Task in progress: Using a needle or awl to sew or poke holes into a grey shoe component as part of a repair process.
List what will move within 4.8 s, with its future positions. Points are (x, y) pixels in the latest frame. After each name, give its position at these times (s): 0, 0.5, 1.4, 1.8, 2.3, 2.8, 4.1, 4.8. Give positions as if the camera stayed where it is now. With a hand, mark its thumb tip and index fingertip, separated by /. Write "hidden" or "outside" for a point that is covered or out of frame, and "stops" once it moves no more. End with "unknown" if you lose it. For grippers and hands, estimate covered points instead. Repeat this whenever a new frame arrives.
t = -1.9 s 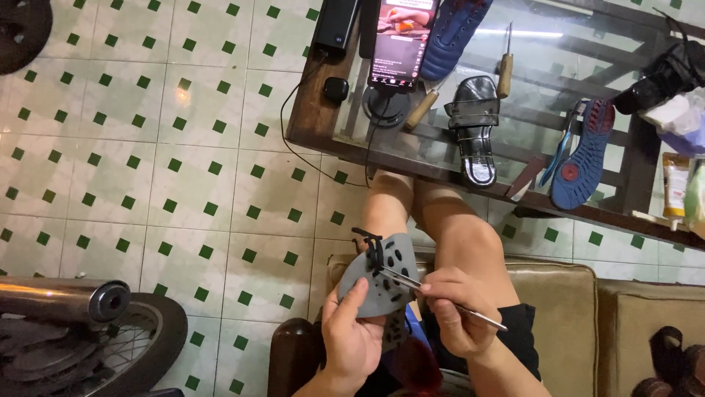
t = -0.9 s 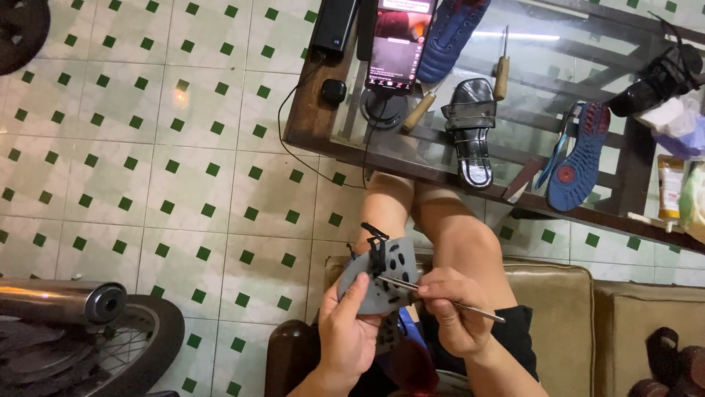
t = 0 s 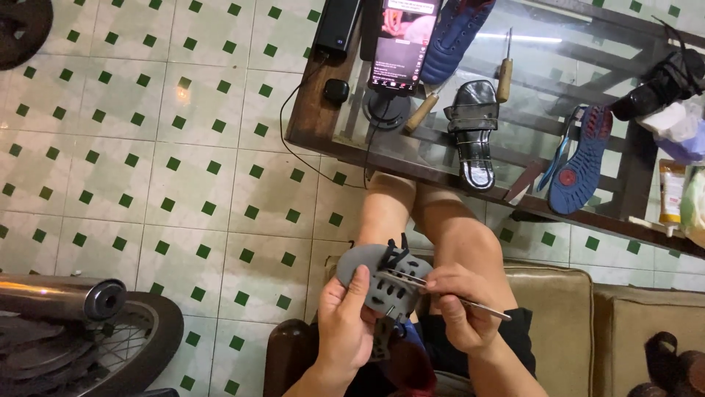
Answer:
left hand: (362, 269)/(375, 262) (361, 268)/(378, 262) (386, 285)/(383, 302) (389, 285)/(389, 302) (384, 283)/(389, 276) (384, 285)/(388, 276) (388, 286)/(392, 279) (388, 286)/(391, 268)

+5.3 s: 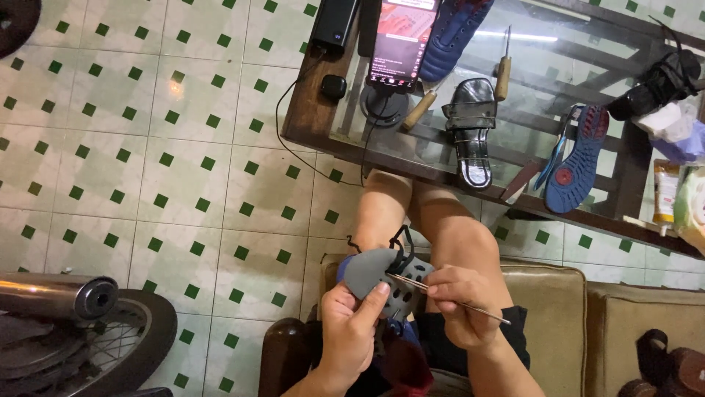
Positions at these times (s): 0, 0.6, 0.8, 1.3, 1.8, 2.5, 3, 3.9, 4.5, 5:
left hand: (385, 285)/(388, 282) (385, 285)/(389, 269) (388, 285)/(391, 268) (384, 284)/(387, 273) (384, 285)/(389, 273) (385, 284)/(390, 273) (386, 285)/(389, 292) (388, 284)/(394, 281) (388, 284)/(393, 289) (389, 285)/(395, 280)

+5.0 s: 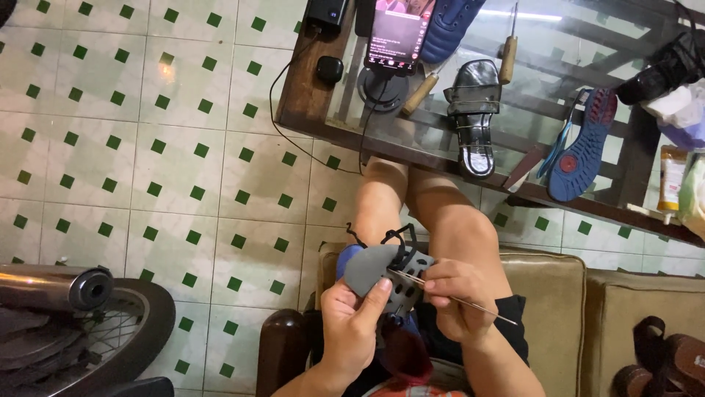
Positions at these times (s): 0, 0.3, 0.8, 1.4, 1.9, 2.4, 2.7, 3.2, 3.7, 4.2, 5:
left hand: (388, 281)/(394, 275) (388, 280)/(394, 287) (388, 282)/(391, 281) (386, 279)/(389, 288) (388, 281)/(394, 283) (389, 282)/(392, 289) (391, 281)/(398, 270) (388, 282)/(392, 292) (390, 282)/(395, 268) (390, 285)/(396, 279) (390, 284)/(394, 288)
right hand: (438, 297)/(427, 286) (446, 295)/(436, 284) (437, 298)/(429, 287) (443, 300)/(433, 289) (453, 299)/(442, 288) (442, 302)/(433, 291) (448, 301)/(437, 289) (442, 304)/(434, 292) (452, 304)/(441, 292) (442, 306)/(431, 294) (440, 303)/(431, 291)

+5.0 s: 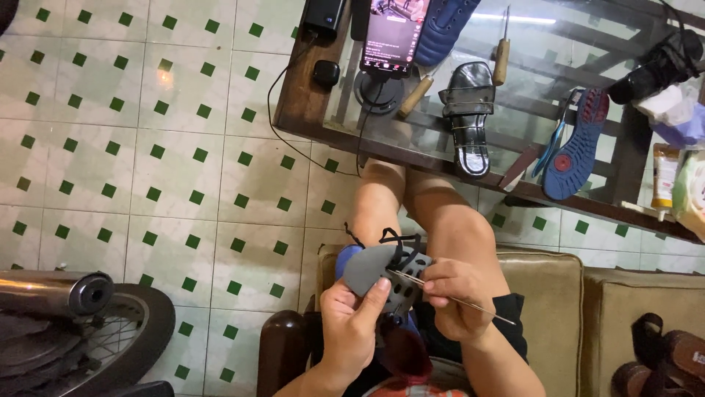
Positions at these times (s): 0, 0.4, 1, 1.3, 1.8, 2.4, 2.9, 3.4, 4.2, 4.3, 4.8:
left hand: (387, 281)/(391, 285) (387, 280)/(394, 275) (389, 281)/(397, 280) (387, 280)/(392, 270) (388, 280)/(393, 270) (388, 281)/(390, 283) (388, 281)/(392, 283) (389, 281)/(391, 291) (387, 280)/(392, 281) stops
right hand: (436, 298)/(428, 286) (448, 297)/(438, 287) (445, 296)/(436, 288) (448, 299)/(438, 289) (447, 297)/(436, 286) (442, 301)/(434, 290) (451, 298)/(441, 288) (439, 297)/(429, 286) (437, 298)/(428, 285) (440, 297)/(429, 286) (447, 297)/(437, 287)

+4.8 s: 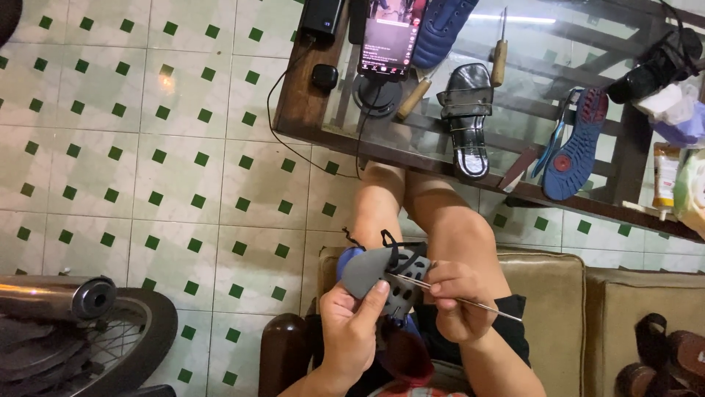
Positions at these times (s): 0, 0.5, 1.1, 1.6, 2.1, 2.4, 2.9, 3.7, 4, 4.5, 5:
left hand: (384, 283)/(390, 282) (386, 284)/(392, 276) (386, 285)/(393, 281) (385, 284)/(389, 296) (385, 283)/(389, 284) (385, 284)/(389, 285) (388, 284)/(388, 299) (387, 285)/(393, 286) (386, 285)/(390, 279) (387, 285)/(388, 299) (386, 286)/(389, 290)

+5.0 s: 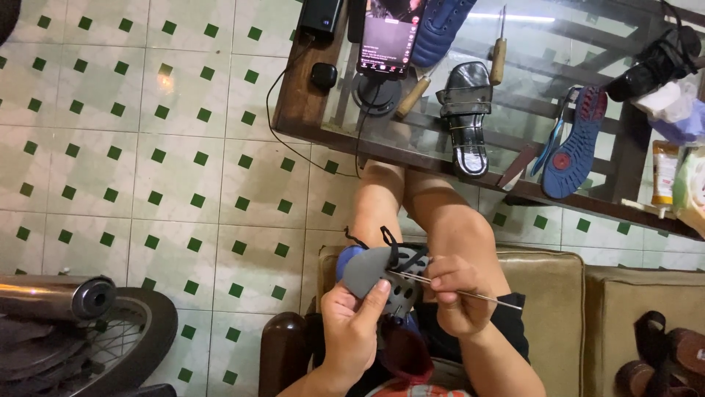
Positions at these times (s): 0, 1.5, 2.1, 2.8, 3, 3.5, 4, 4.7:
right hand: (443, 293)/(436, 285) (447, 288)/(438, 283) (449, 284)/(440, 279) (456, 280)/(442, 276) (450, 285)/(438, 280) (456, 280)/(446, 275) (444, 288)/(434, 283) (448, 288)/(439, 283)

